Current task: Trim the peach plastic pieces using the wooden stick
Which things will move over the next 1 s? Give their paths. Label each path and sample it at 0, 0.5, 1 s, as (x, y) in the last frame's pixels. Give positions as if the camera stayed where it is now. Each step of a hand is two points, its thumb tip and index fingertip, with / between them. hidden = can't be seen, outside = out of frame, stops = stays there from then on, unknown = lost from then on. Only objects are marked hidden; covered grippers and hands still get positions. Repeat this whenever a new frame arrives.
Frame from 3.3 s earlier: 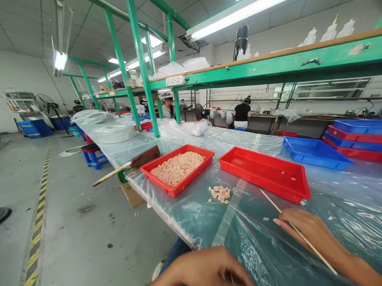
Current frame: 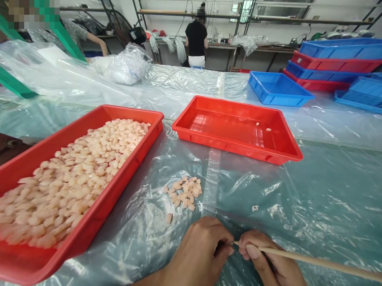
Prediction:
wooden stick: hidden (303, 268) (310, 262)

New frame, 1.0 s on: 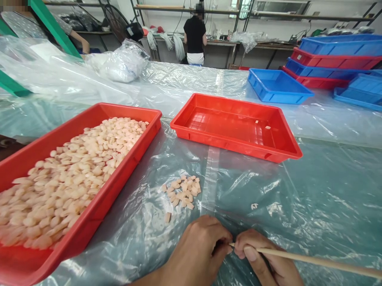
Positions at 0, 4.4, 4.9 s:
small peach plastic piece: (230, 245) (227, 236) (230, 240)
left hand: (226, 244)/(235, 250) (239, 237)/(238, 232) (245, 239)/(241, 237)

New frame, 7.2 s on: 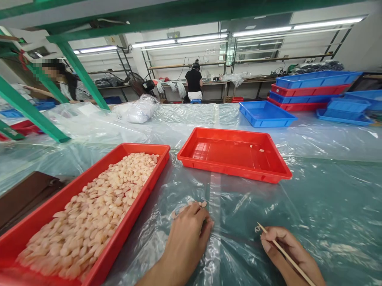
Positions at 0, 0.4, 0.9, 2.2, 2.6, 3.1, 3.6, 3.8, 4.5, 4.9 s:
wooden stick: hidden (294, 257) (303, 264) (325, 258) (326, 276) (324, 264) (325, 271) (325, 279) (321, 261) (325, 272)
left hand: (208, 221)/(211, 226) outside/(248, 285) outside (242, 256)/(245, 264) (244, 256)/(247, 265) (243, 254)/(247, 264) (242, 256)/(247, 265) (241, 257)/(245, 267) stops

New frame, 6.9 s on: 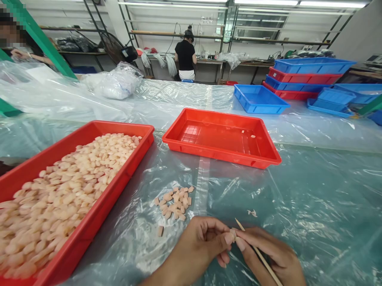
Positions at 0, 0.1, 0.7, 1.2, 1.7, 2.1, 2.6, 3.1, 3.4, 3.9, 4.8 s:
wooden stick: (261, 257) (261, 257) (283, 243) (281, 243) (278, 238) (273, 237) (283, 246) (306, 224) (304, 245) (288, 268) (301, 249)
small peach plastic piece: (232, 235) (232, 236) (233, 237) (218, 239) (218, 271) (218, 271) (218, 271) hidden hidden hidden hidden
left hand: (241, 235)/(239, 246) (243, 237)/(240, 246) (236, 233)/(238, 247) (224, 238)/(219, 246) (221, 260)/(222, 240) (184, 199)/(188, 212) (234, 236)/(244, 242) (222, 248)/(234, 250) (222, 246)/(233, 251) (219, 247)/(231, 250) (220, 247)/(230, 250)
right hand: (239, 244)/(230, 234) (240, 245)/(230, 235) (260, 211)/(253, 211) (256, 219)/(249, 214) (255, 224)/(248, 215) (254, 226)/(247, 217) (252, 221)/(243, 203) (253, 227)/(245, 236) (242, 238)/(239, 258) (235, 245)/(234, 262) (242, 239)/(238, 256)

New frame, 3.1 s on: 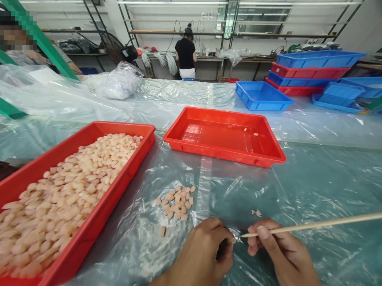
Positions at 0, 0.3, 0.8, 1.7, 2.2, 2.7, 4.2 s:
wooden stick: (313, 226) (312, 247) (294, 270) (308, 251) (299, 264) (296, 264) (282, 268)
left hand: (225, 249)/(238, 250) (225, 246)/(237, 252) (222, 247)/(234, 250) (224, 247)/(234, 251) (224, 247)/(234, 251) (224, 246)/(233, 250) (222, 250)/(227, 255)
right hand: (257, 228)/(249, 236) (246, 239)/(243, 259) (239, 246)/(237, 263) (246, 240)/(242, 257) (241, 243)/(236, 254) (243, 244)/(239, 257) (235, 244)/(231, 259)

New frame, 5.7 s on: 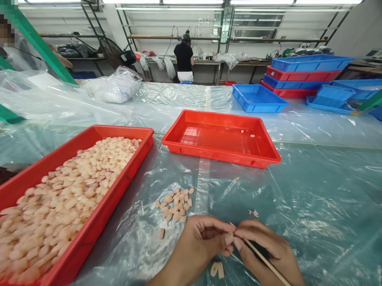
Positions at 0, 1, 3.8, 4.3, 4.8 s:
wooden stick: (267, 263) (279, 249) hidden hidden hidden
left hand: (239, 237)/(237, 233) (235, 229)/(239, 230) unknown
right hand: (237, 240)/(233, 239) (258, 217)/(251, 218) unknown

